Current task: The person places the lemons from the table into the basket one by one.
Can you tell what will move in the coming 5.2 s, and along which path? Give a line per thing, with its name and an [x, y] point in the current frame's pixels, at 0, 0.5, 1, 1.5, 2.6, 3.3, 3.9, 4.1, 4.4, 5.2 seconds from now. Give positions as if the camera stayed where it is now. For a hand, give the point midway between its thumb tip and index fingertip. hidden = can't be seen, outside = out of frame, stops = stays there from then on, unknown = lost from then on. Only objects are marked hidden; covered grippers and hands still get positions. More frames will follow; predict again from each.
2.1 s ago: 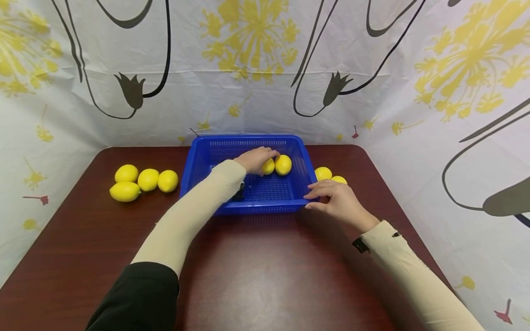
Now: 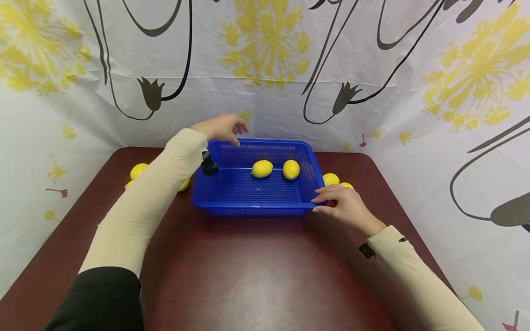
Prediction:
left hand: [248, 139] [236, 138] [218, 136] [203, 142] [188, 169] [189, 175] [192, 177] [191, 179] [192, 181] [193, 184]

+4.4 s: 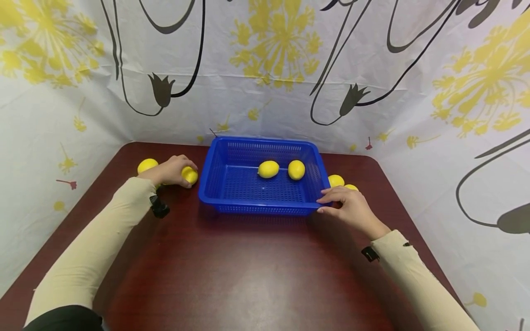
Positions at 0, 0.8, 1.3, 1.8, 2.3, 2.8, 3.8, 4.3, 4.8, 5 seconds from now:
yellow lemon: [188, 176] [190, 178] [191, 179] [192, 180] [191, 180] [192, 178] [189, 158] [189, 150] [191, 144] [193, 143]
left hand: [199, 178] [199, 181] [201, 182] [202, 182] [201, 182] [201, 180] [198, 160] [198, 153] [200, 146] [202, 145]

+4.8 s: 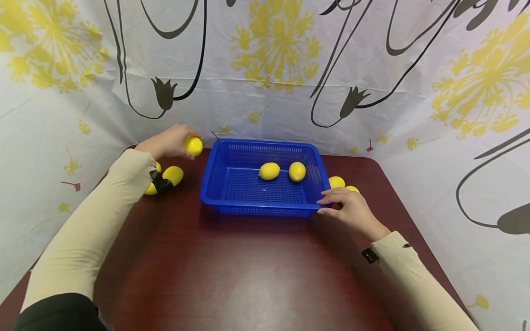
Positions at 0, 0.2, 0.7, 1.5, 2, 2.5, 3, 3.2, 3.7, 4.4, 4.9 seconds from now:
yellow lemon: [193, 146] [195, 145] [203, 142] [222, 138] [233, 137] [245, 139] [252, 146] [254, 151] [257, 160] [260, 168] [264, 169]
left hand: [202, 148] [204, 147] [212, 144] [231, 141] [242, 140] [253, 142] [260, 148] [262, 153] [265, 162] [268, 171] [271, 172]

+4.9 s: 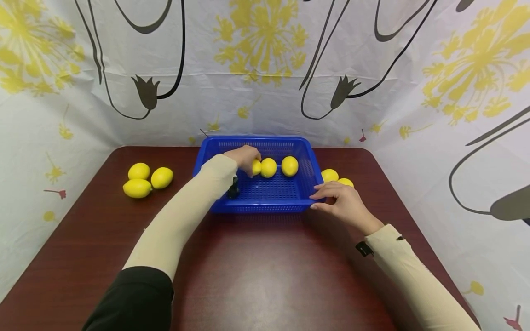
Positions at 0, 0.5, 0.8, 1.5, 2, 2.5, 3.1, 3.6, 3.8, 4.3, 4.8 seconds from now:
left hand: [262, 169] [267, 170] [267, 169] [267, 168] [267, 167] [266, 168] [267, 167] [266, 159] [265, 158] [257, 155] [250, 144]

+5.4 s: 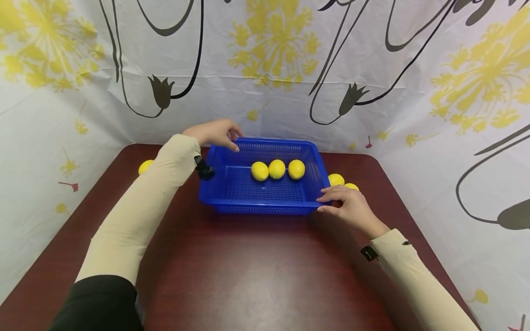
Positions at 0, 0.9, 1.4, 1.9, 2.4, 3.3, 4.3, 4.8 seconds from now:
left hand: [246, 144] [221, 145] [204, 149] [194, 158] [187, 167] [184, 178] [187, 179] [189, 178]

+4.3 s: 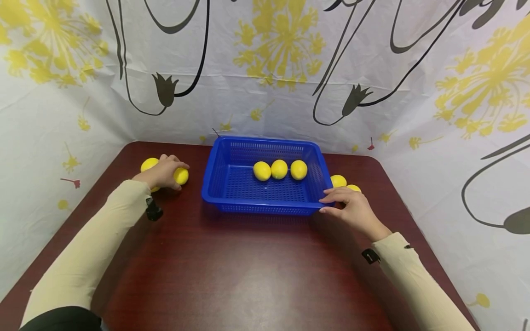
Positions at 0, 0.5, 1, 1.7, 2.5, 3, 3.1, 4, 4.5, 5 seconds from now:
yellow lemon: [180, 176] [183, 176] [183, 177] [184, 176] [182, 171] [182, 161] [183, 158] [191, 140] [200, 138] [216, 136]
left hand: [189, 178] [191, 177] [192, 176] [191, 176] [190, 172] [190, 162] [190, 159] [199, 142] [207, 140] [224, 139]

